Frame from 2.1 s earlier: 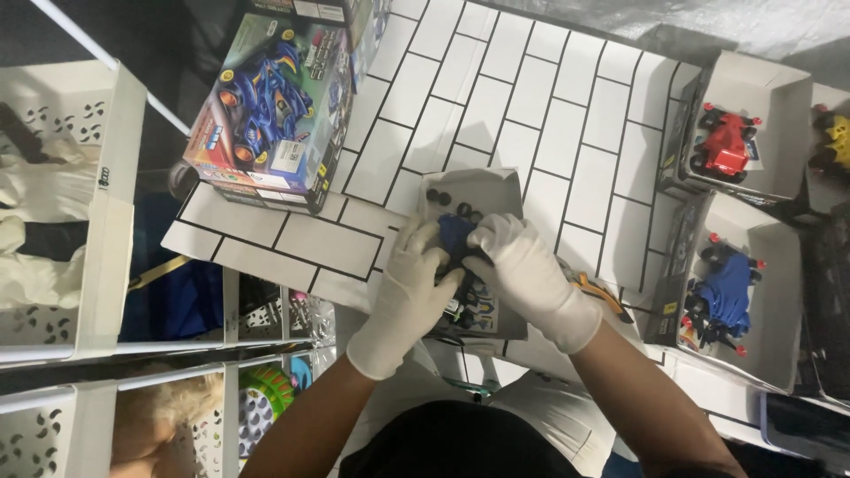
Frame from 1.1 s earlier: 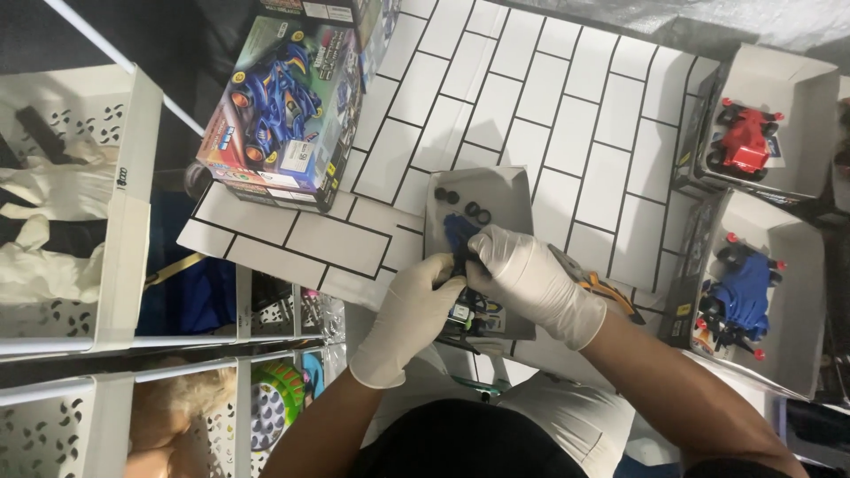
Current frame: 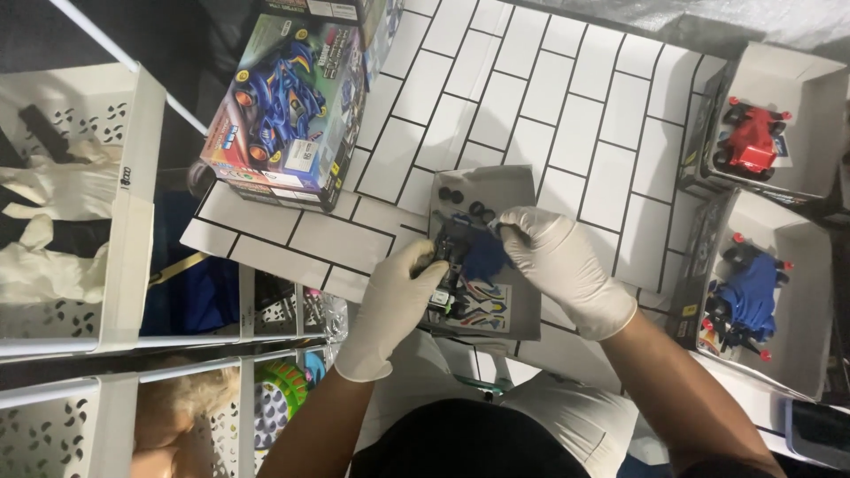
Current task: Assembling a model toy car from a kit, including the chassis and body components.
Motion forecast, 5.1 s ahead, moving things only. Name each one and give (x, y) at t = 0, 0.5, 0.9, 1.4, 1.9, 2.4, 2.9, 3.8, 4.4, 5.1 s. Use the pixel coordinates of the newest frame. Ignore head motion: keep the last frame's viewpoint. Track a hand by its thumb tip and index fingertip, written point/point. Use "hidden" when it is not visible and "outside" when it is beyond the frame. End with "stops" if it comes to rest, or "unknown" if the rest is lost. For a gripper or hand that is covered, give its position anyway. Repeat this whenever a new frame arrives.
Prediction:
black toy car chassis: (446, 266) (446, 263) (449, 264) (444, 261) (444, 252) (465, 264) (462, 254) (463, 250) (471, 269) (466, 279)
small silver motor: (441, 297) (440, 292) (441, 290) (442, 287) (444, 283) (453, 282) (462, 281) hidden hidden hidden
left hand: (448, 263)/(443, 249) (453, 261)/(445, 248) (456, 271)/(451, 257) (450, 264)/(440, 252) (445, 251)/(439, 241) (472, 274)/(475, 252) (464, 268)/(470, 247) (487, 281)/(449, 249) (470, 308)/(447, 255) (498, 225)/(509, 210)
right hand: (507, 231)/(492, 224) (489, 233)/(482, 222) (457, 247)/(461, 241) (474, 243)/(475, 229) (484, 245)/(485, 227) (470, 268)/(468, 258) (482, 252)/(486, 248) (525, 296)/(522, 283) (568, 292)/(541, 283) (500, 245)/(503, 226)

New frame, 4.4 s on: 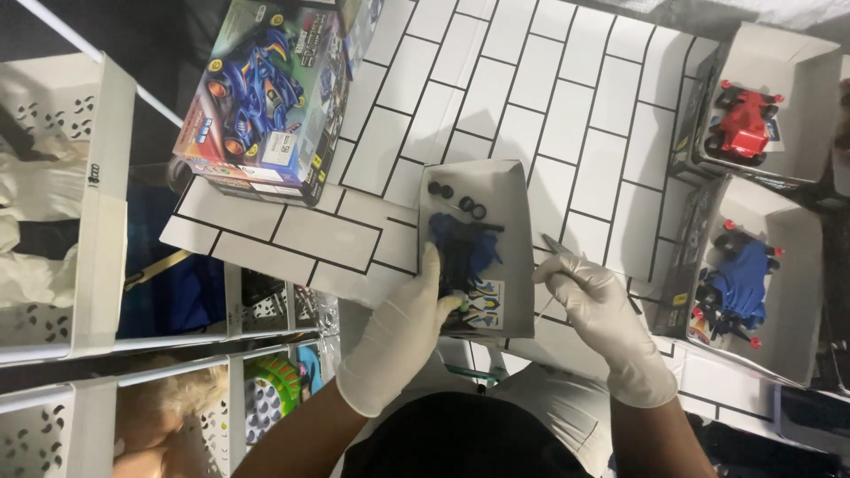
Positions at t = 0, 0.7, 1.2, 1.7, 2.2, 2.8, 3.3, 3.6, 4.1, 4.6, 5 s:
left hand: (456, 303)/(432, 248) (481, 217)/(493, 201) (491, 207)/(496, 195) (491, 204)/(489, 191) (481, 200)/(475, 177) (488, 193)/(487, 207) (474, 198)/(473, 194) (514, 213)/(519, 168) (496, 217)/(496, 182) (480, 198)/(489, 159) (464, 234)/(448, 223)
right hand: (556, 284)/(528, 275) (486, 237)/(488, 218) (482, 212)/(480, 201) (479, 199)/(476, 186) (492, 193)/(478, 172) (492, 180)/(490, 172) (576, 174)/(549, 158) (499, 192)/(501, 174) (481, 207)/(488, 189) (506, 182)/(497, 170) (497, 238)/(492, 232)

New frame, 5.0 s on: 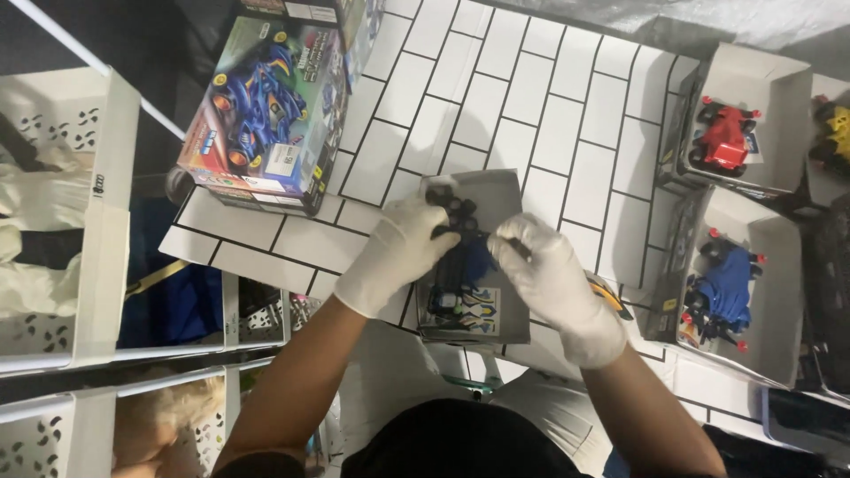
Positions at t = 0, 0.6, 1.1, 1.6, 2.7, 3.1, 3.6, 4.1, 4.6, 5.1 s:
black toy car chassis: (453, 270) (485, 260) (456, 247) (440, 244) (439, 247) (457, 254) (441, 245) (470, 271) (470, 290) (470, 290)
orange-handled pliers: (602, 292) (602, 292) (602, 292) (602, 292) (602, 292) (602, 292) (602, 292) (602, 292) (581, 276) (524, 268)
small silver motor: (449, 300) (484, 290) (471, 272) (454, 269) (449, 277) (456, 290) (506, 272) (502, 303) (470, 253) (466, 234)
left hand: (464, 240)/(449, 229) (470, 265)/(483, 251) (460, 268)/(470, 268) (444, 256)/(451, 242) (442, 227)/(438, 218) (442, 236)/(436, 236) (437, 244)/(456, 247) (502, 317)/(472, 261) (477, 262)/(479, 239) (453, 225)/(487, 209)
right hand: (497, 245)/(492, 239) (501, 267)/(502, 264) (490, 272)/(490, 269) (492, 271)/(488, 271) (476, 276)/(463, 259) (467, 289)/(466, 284) (526, 285)/(509, 269) (518, 304)/(514, 300) (573, 302)/(583, 277) (534, 301)/(518, 254)

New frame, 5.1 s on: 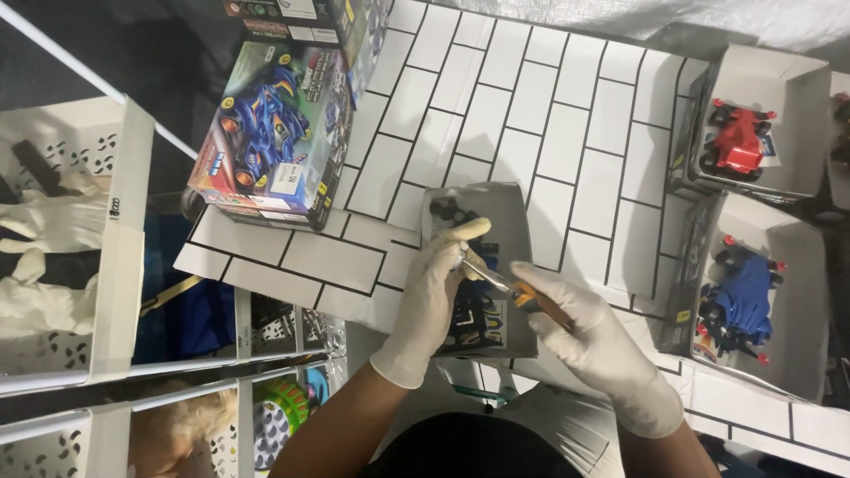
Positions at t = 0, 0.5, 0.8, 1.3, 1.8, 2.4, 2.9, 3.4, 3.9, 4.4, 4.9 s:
black toy car chassis: (466, 308) (466, 308) (466, 308) (466, 308) (466, 308) (461, 292) (465, 292) (459, 263) (473, 266) (464, 261) (425, 244)
orange-handled pliers: (518, 289) (512, 273) (495, 271) (517, 272) (506, 269) (587, 291) (596, 310) stops
small silver motor: (464, 252) (463, 246) (467, 244) (474, 241) (477, 231) (480, 218) stops
left hand: (449, 245)/(484, 227) (454, 233)/(479, 231) (456, 221)/(475, 215) (465, 226)/(490, 224) (470, 219)/(480, 205) (454, 272)/(441, 255) (454, 248)/(440, 232) (457, 223)/(463, 210) (485, 285)/(464, 233) (485, 295)/(459, 224) (422, 231)/(447, 219)
right hand: (534, 318)/(518, 271) (522, 285)/(500, 259) (496, 292)/(486, 259) (524, 281)/(501, 252) (499, 295)/(503, 254) (582, 313)/(594, 281) (528, 307)/(535, 275) (469, 272)/(471, 251) (485, 262)/(494, 250) (478, 302)/(481, 280) (490, 287)/(490, 278)

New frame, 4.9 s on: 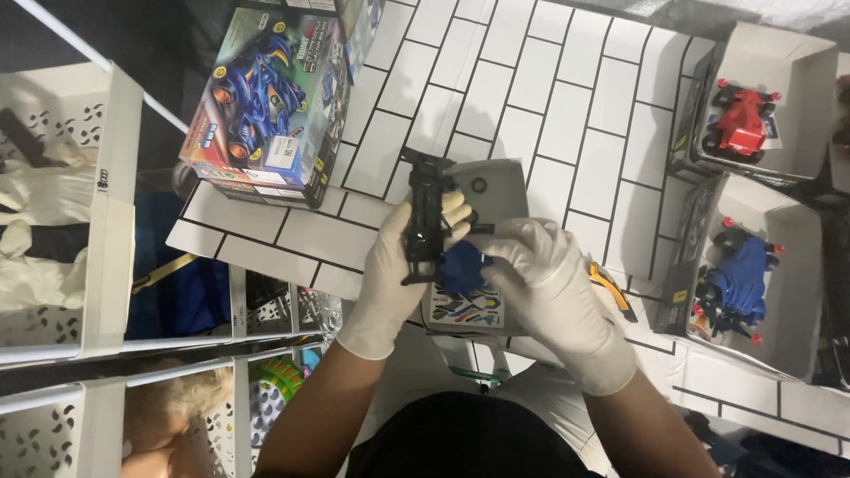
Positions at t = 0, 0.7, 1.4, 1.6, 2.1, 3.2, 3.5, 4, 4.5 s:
open gray cardboard parts tray: (478, 247) (478, 247) (478, 247) (478, 247) (481, 248) (500, 252) (511, 249) (514, 250) (545, 247)
black toy car chassis: (426, 216) (447, 236) (445, 229) (460, 224) (489, 228) (531, 255) stops
left hand: (423, 205)/(448, 194) (474, 270)/(453, 222) (457, 222)/(441, 195) (465, 208)/(453, 196) (485, 218)/(483, 211) (449, 237)/(442, 224) (453, 231)/(448, 224) (461, 232)/(453, 217) (482, 214)/(461, 212)
right hand: (490, 264)/(490, 254) (454, 262)/(457, 264) (483, 248)/(485, 244) (521, 229)/(518, 211) (538, 254)/(542, 254) (553, 256)/(554, 242) (564, 251)/(562, 214) (568, 256)/(573, 249) (601, 241)/(597, 209)

